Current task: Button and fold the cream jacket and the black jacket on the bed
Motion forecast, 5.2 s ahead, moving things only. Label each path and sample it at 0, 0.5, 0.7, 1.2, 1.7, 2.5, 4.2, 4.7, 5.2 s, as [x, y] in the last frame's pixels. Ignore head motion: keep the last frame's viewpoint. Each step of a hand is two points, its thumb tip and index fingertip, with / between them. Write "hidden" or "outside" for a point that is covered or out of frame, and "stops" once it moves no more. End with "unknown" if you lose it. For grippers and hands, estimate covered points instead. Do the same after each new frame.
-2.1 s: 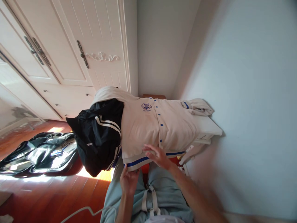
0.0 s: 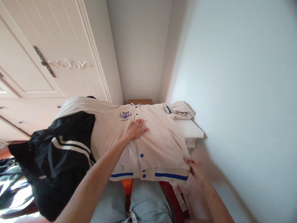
cream jacket with blue trim: [139, 141] [139, 134] [139, 134] [139, 134] [139, 134] [139, 132] [145, 126] [142, 109] [130, 131]
right hand: [184, 157]/[183, 160] [175, 127]/[173, 124] [157, 116]/[156, 111] [156, 117]/[157, 114] [150, 105]/[151, 104] [167, 110]/[168, 108] [209, 48]/[209, 46] [154, 70]/[152, 71] [128, 112]/[123, 108]

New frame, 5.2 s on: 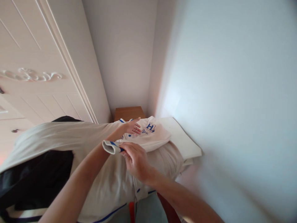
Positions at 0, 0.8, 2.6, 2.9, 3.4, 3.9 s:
cream jacket with blue trim: [124, 166] [132, 160] [137, 157] [137, 157] [137, 156] [138, 159]
left hand: [142, 120]/[140, 127] [129, 166]/[126, 167] unknown
right hand: [123, 151]/[116, 146] [170, 141]/[167, 131] [173, 137]/[171, 137] [173, 137]/[172, 134] [173, 136]/[172, 139] [176, 140]/[176, 143]

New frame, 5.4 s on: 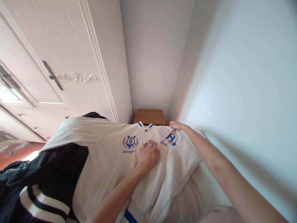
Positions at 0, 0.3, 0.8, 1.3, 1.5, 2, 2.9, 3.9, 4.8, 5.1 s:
cream jacket with blue trim: [148, 177] [148, 178] [148, 179] [146, 174] [143, 173] [143, 175] [143, 184] [146, 176] stops
left hand: [158, 149]/[158, 146] [157, 149]/[158, 145] [158, 151]/[159, 145] [145, 148]/[148, 147] [135, 172]/[138, 169] outside outside outside/[145, 220] outside outside

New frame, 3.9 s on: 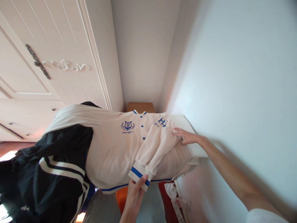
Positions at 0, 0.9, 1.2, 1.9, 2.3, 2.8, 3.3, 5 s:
left hand: [147, 174]/[144, 170] [146, 180]/[147, 176] [144, 181]/[143, 188] [156, 149]/[154, 140] [157, 149]/[153, 140] [157, 140]/[155, 132] [163, 126]/[164, 122] [158, 121]/[160, 123]
right hand: [182, 141]/[171, 134] [185, 132]/[182, 133] [187, 135]/[185, 137] unknown

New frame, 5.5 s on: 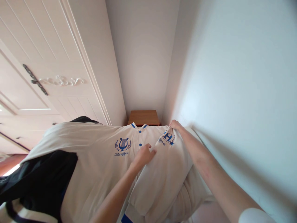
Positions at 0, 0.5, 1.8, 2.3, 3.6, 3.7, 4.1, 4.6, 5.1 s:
cream jacket with blue trim: [142, 170] [143, 169] [140, 173] [137, 177] [143, 172] [143, 173] [146, 171] [149, 171] [147, 172]

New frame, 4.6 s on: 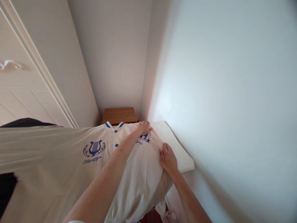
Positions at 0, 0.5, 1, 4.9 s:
cream jacket with blue trim: [128, 170] [125, 172] [121, 173] [101, 186]
left hand: [152, 128]/[150, 123] [151, 126]/[151, 123] [150, 125]/[148, 123] [135, 213]/[144, 195]
right hand: [161, 148]/[163, 142] [159, 149]/[159, 140] [161, 153]/[164, 144] [149, 188]/[134, 187]

